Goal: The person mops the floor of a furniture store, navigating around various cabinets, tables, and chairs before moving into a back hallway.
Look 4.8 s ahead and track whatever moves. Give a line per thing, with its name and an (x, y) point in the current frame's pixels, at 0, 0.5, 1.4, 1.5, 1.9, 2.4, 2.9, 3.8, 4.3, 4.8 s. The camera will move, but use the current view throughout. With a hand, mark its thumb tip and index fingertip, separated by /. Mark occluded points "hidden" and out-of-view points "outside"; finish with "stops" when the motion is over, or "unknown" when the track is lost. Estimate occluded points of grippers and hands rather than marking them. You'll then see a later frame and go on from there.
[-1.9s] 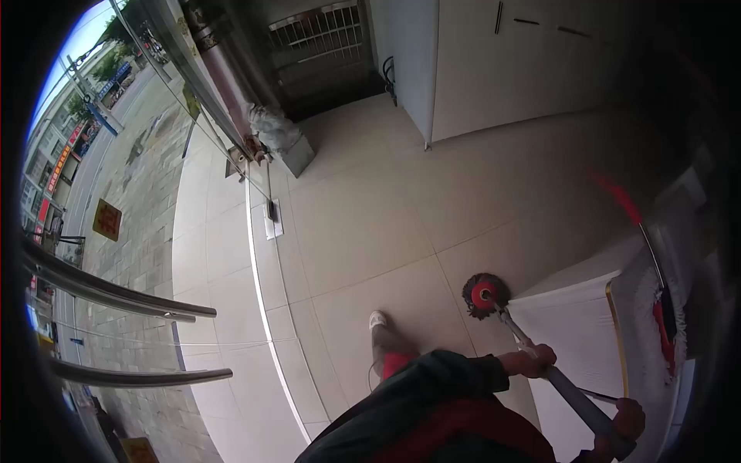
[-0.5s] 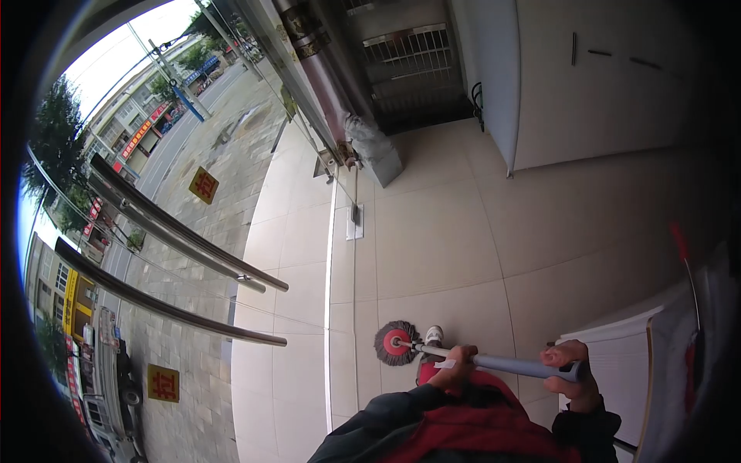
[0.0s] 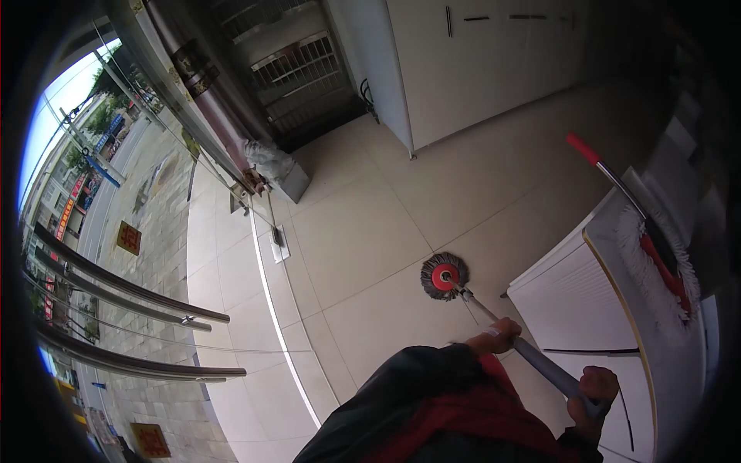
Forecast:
spin mop with red head and gray handle: (500, 326) (433, 413) (565, 419) (582, 413) (584, 450) outside outside outside outside hidden
left hand: (512, 341)/(512, 337) (468, 409)/(466, 402) (562, 412)/(564, 409) (580, 412)/(581, 410) (588, 443)/(588, 439) outside outside outside outside outside
right hand: (570, 403)/(585, 387) outside/(542, 450) (626, 460)/(641, 446) outside/(645, 451) unknown

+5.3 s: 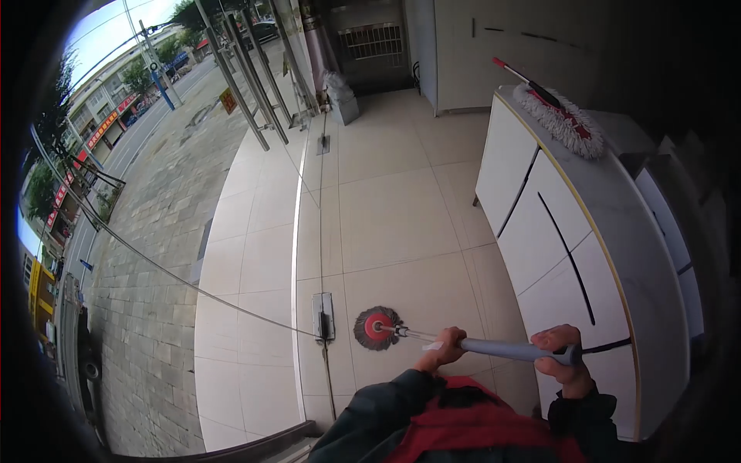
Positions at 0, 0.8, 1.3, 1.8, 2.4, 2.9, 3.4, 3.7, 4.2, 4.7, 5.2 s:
spin mop with red head and gray handle: (448, 340) (574, 404) outside (561, 412) (498, 434) (594, 449) outside outside outside hidden hidden
left hand: (467, 345)/(463, 341) (549, 419)/(564, 403) outside (547, 414)/(545, 407) (489, 423)/(484, 421) (586, 446)/(587, 442) outside outside outside outside outside
right hand: (539, 361)/(546, 350) outside unknown

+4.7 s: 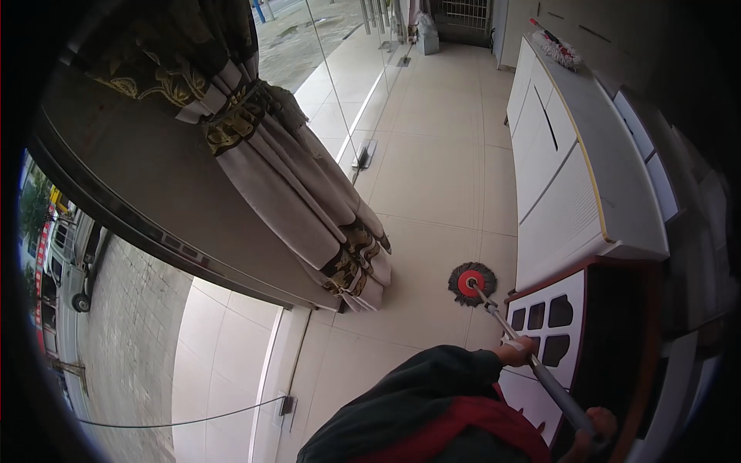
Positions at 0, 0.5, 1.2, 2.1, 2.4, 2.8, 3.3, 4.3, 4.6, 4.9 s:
spin mop with red head and gray handle: (518, 340) (392, 374) (489, 439) (361, 441) (310, 448) outside outside hidden hidden hidden
left hand: (526, 362)/(527, 356) (420, 377)/(419, 370) (489, 437)/(492, 435) (381, 435)/(382, 429) (343, 438)/(338, 434) (301, 460)/(299, 456) outside unknown
right hand: (583, 427)/(596, 419) (476, 446)/(492, 428) outside outside outside outside outside unknown

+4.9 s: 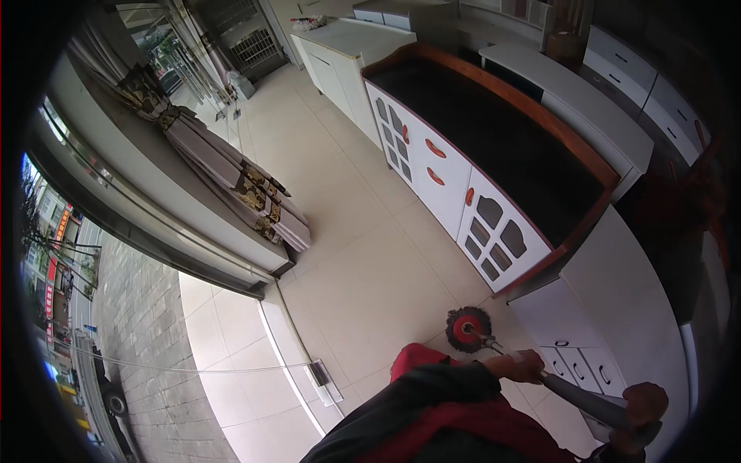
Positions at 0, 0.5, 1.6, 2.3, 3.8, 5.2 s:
spin mop with red head and gray handle: (528, 367) (371, 321) (362, 287) (386, 383) outside outside
left hand: (535, 383)/(531, 372) (389, 327)/(388, 324) (387, 298)/(388, 292) (415, 372)/(410, 368) outside outside
right hand: (607, 431)/(625, 414) (437, 370)/(437, 351) (419, 349)/(421, 343) (479, 398)/(478, 388) outside unknown

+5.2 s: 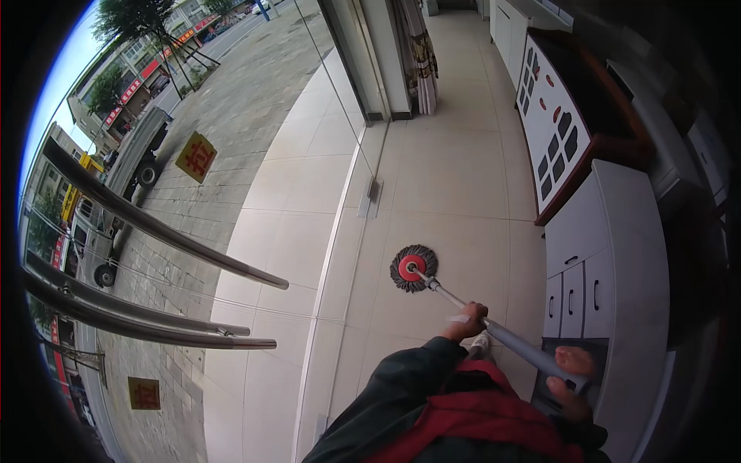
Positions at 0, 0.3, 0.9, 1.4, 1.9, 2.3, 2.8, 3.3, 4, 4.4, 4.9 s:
spin mop with red head and gray handle: (475, 314) (424, 332) (543, 365) (537, 388) (453, 408) (529, 456) outside outside outside outside outside
left hand: (484, 323)/(482, 319) (441, 333)/(441, 329) (540, 387)/(545, 378) (536, 410)/(545, 398) (452, 402)/(452, 397) (520, 448)/(526, 443) outside outside outside outside outside
right hand: (552, 381)/(566, 364) (514, 378)/(524, 358) outside/(579, 462) outside outside/(537, 456) outside unknown

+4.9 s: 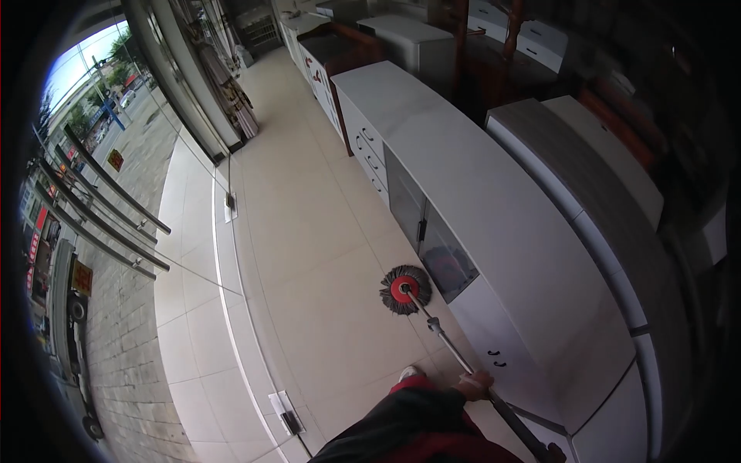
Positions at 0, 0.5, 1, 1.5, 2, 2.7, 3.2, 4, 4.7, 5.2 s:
spin mop with red head and gray handle: (472, 375) (421, 281) (489, 383) outside (505, 430) (336, 405) (438, 461) outside outside (548, 458)
left hand: (487, 397)/(488, 383) (431, 315)/(430, 290) (484, 407)/(500, 385) outside (504, 430)/(507, 422) (364, 399)/(356, 393) (461, 442)/(451, 435) outside outside/(426, 455) (551, 451)/(550, 444)
right hand: (548, 455)/(549, 454) (462, 351)/(467, 349) (535, 453)/(539, 451) unknown

